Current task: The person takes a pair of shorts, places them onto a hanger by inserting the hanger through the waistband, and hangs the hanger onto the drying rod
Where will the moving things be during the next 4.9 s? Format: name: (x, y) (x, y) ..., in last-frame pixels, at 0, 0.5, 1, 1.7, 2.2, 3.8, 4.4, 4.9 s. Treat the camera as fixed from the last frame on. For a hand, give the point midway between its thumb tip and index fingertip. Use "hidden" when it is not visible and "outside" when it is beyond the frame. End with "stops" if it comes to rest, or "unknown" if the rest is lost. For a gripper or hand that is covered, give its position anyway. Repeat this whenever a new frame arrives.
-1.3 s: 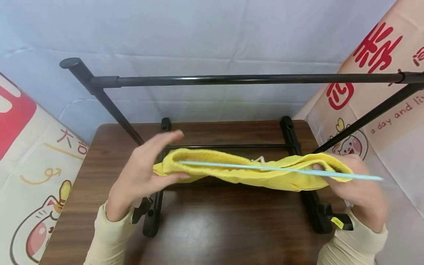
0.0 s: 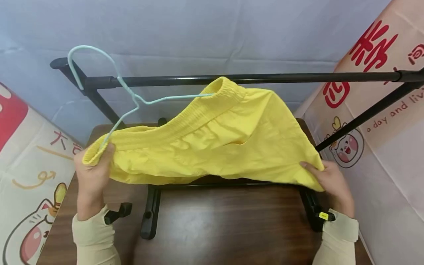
yellow shorts: (215, 144) (222, 157) (219, 174) (221, 170) (220, 179) (246, 152) (286, 140) (294, 140)
light blue wire hanger: (138, 102) (197, 119) (230, 139) (225, 138) (238, 151) (308, 133) (369, 124) (369, 116)
left hand: (120, 144) (158, 160) (168, 173) (170, 168) (174, 168) (149, 152) (138, 123) (147, 128)
right hand: (310, 170) (294, 137) (283, 142) (293, 144) (274, 179) (313, 174) (356, 175) unknown

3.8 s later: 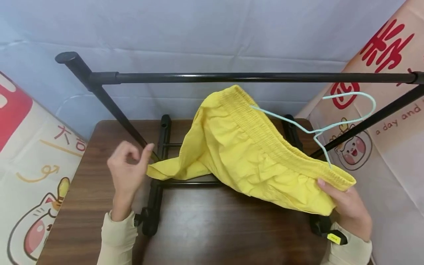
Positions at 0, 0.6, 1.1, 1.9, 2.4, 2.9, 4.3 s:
yellow shorts: (250, 152) (292, 141) (300, 141) (313, 143) (313, 147) (310, 148) (306, 143)
light blue wire hanger: (316, 134) (380, 126) (380, 118) (380, 105) (375, 113) (367, 116) (372, 115)
left hand: (153, 150) (142, 120) (151, 126) stops
right hand: (320, 176) (365, 179) unknown

